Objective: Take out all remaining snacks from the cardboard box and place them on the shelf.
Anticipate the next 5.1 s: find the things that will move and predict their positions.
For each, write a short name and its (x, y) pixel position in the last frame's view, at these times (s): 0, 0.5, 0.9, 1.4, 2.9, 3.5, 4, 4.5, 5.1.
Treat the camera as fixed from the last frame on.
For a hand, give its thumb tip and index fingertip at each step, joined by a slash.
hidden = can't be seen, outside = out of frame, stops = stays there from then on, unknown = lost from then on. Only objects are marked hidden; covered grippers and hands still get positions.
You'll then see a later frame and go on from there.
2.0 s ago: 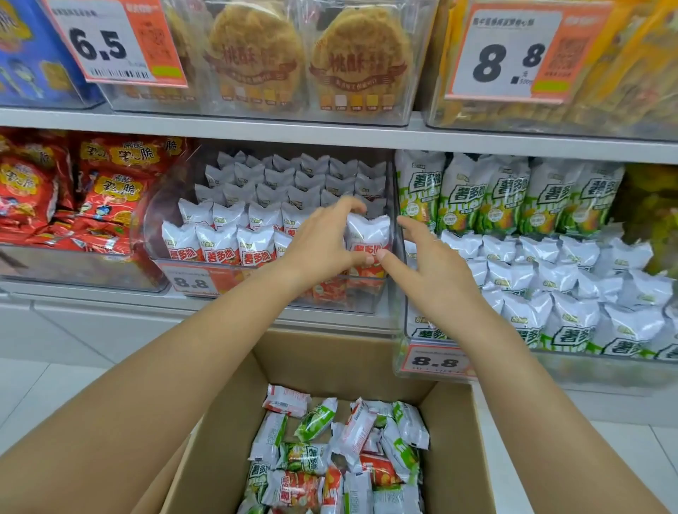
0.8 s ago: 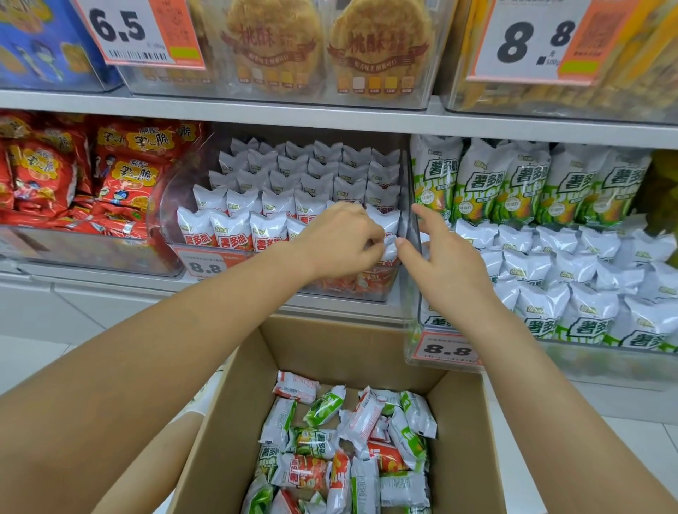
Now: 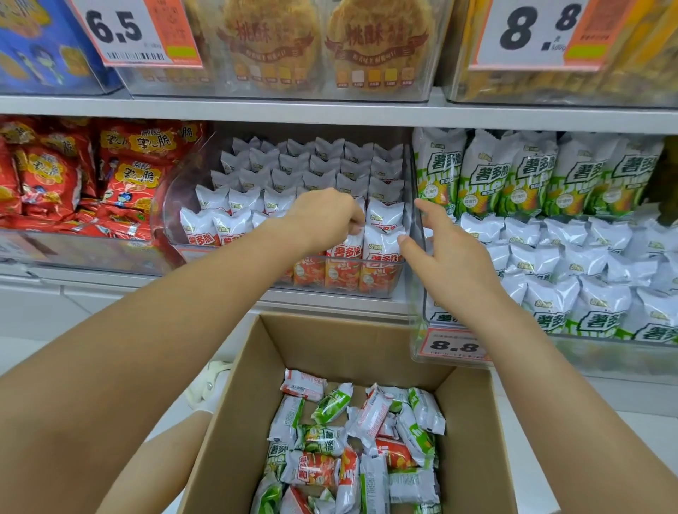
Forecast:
green and white snack packet: hidden hidden hidden hidden (330, 442) (294, 460) (371, 428) (613, 387) (544, 220)
green and white snack packet: (426, 410) (426, 410) (426, 410) (426, 410) (413, 410) (358, 436) (443, 417) outside outside
left hand: (355, 223)/(357, 224) (339, 273)/(356, 257) (300, 497)/(299, 490) (293, 502)/(290, 501) (338, 475)/(329, 430) (291, 453)/(298, 442) (399, 463)/(404, 418) outside/(646, 338) (579, 225)/(560, 196)
right hand: (401, 232)/(416, 192) (406, 326)/(392, 303) (372, 507)/(378, 491) (414, 490)/(403, 456) (415, 423)/(415, 411) (363, 432)/(369, 423) (446, 458)/(432, 376) outside outside

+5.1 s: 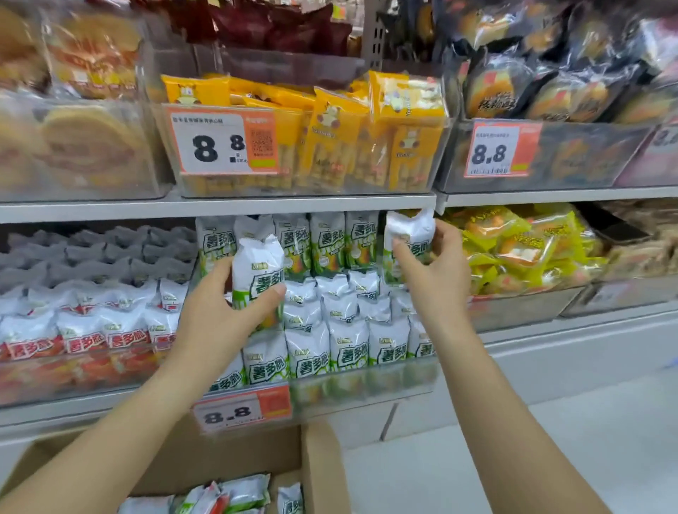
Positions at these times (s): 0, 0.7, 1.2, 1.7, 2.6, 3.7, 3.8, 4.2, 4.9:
green and white snack packet: (257, 284) (241, 288) (191, 254) (216, 268) hidden hidden hidden hidden (218, 266)
green and white snack packet: (409, 242) (388, 232) (386, 239) stops
left hand: (284, 284)/(267, 263) (261, 295)/(240, 269) (203, 261)/(180, 241) (226, 269)/(197, 254) outside outside outside outside outside
right hand: (394, 237)/(419, 221) (391, 233)/(409, 220) (359, 288)/(373, 268) (327, 338)/(335, 324) outside outside outside outside outside

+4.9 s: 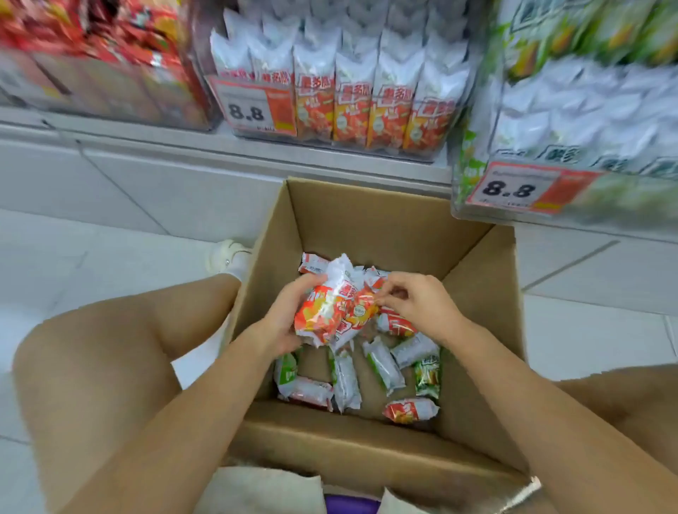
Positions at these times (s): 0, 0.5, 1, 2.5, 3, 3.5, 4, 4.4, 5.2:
red and white snack packet: (323, 303) (270, 208) (274, 133) (245, 136) (240, 123) outside outside outside outside
red and white snack packet: (358, 314) (374, 211) (375, 198) (351, 146) (394, 116) outside outside outside outside
clear plastic bin of red snack packets: (339, 85) (339, 85) (339, 85) (323, 92) (326, 98) (314, 114) stops
left hand: (329, 279)/(346, 290) (272, 172)/(324, 179) (280, 89)/(343, 135) (263, 172)/(256, 136) (268, 158)/(273, 128) outside outside outside outside
right hand: (379, 301)/(377, 301) (396, 228)/(414, 233) (338, 190)/(347, 179) (340, 177)/(366, 128) (364, 149)/(384, 108) outside outside outside (511, 29)/(494, 51)

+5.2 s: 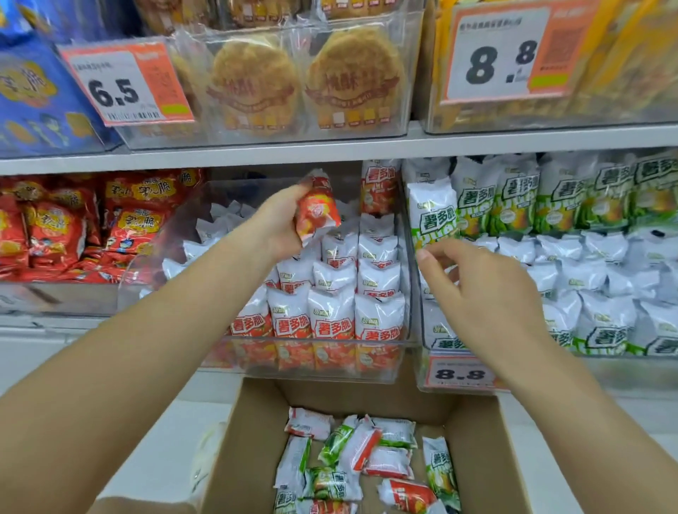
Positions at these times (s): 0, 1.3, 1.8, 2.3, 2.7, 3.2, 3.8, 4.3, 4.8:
red and white snack packet: (317, 208) (344, 189) stops
green and white snack packet: hidden outside outside outside outside outside (311, 512) (321, 500) (399, 403)
green and white snack packet: hidden outside outside outside outside outside (363, 509) (366, 512) (484, 434)
left hand: (312, 180)/(327, 195) (328, 396)/(338, 393) outside outside outside outside (318, 489)/(321, 491) (325, 503)/outside (467, 434)/(437, 382)
right hand: (418, 248)/(415, 254) (374, 415)/(376, 411) outside outside/(428, 498) outside outside (362, 513)/(354, 506) (334, 505)/(337, 485) (478, 433)/(468, 428)

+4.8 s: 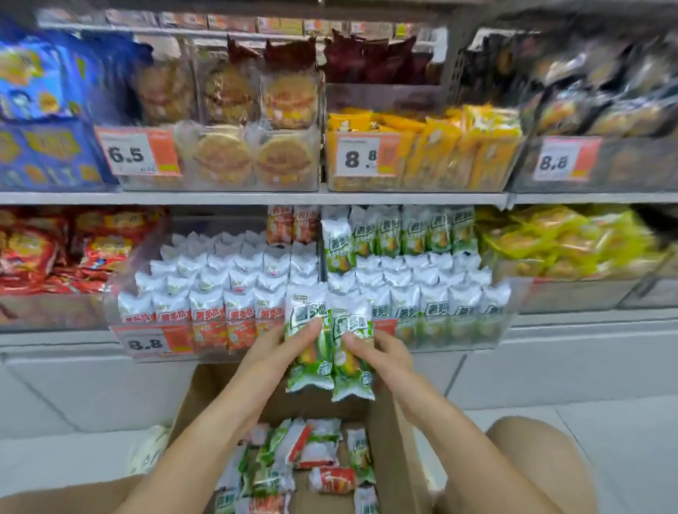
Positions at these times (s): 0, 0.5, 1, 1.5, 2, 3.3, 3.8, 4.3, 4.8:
green and white snack packet: (308, 339) (363, 224) (366, 243) (371, 244) stops
green and white snack packet: (352, 348) (423, 222) (397, 238) (397, 243) stops
red and white snack packet: (292, 442) (292, 442) (292, 442) (292, 442) (292, 442) (292, 442) (292, 442) (292, 442) (300, 472)
left hand: (328, 320)/(326, 319) (381, 226)/(353, 203) (373, 240)/(359, 212) (374, 236)/(359, 210) (355, 255)/(347, 212) (325, 304)/(336, 286) outside (238, 505)/(240, 488) outside/(247, 503)
right hand: (339, 330)/(344, 346) (409, 224)/(441, 209) (391, 240)/(412, 217) (394, 244)/(416, 236) (397, 246)/(418, 240) (385, 293)/(383, 288) (349, 483)/(348, 478) (306, 455)/(288, 433) (309, 485)/(306, 453)

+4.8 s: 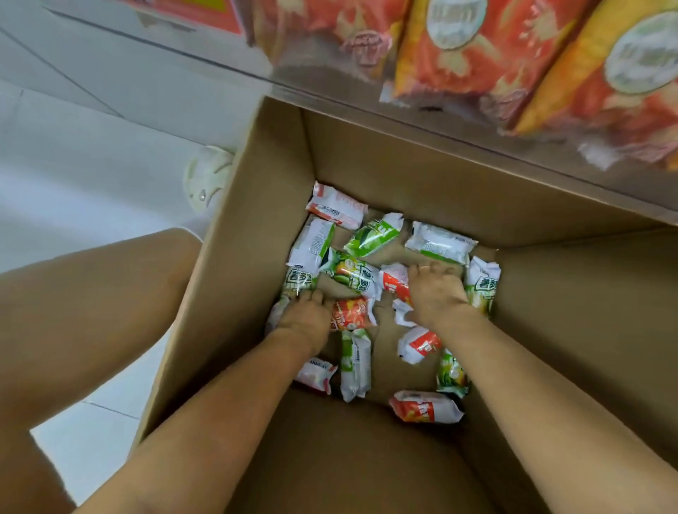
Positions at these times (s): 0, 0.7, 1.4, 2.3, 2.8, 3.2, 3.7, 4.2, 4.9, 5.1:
red and white snack packet: (350, 314) (365, 341) (416, 433) hidden hidden hidden hidden hidden hidden hidden
red and white snack packet: (396, 281) (410, 329) (548, 395) hidden hidden hidden hidden hidden hidden hidden
left hand: (325, 322)/(327, 290) (365, 360)/(357, 323) (451, 429)/(458, 330) unknown
right hand: (408, 310)/(414, 269) (407, 341)/(410, 333) outside/(532, 413) unknown

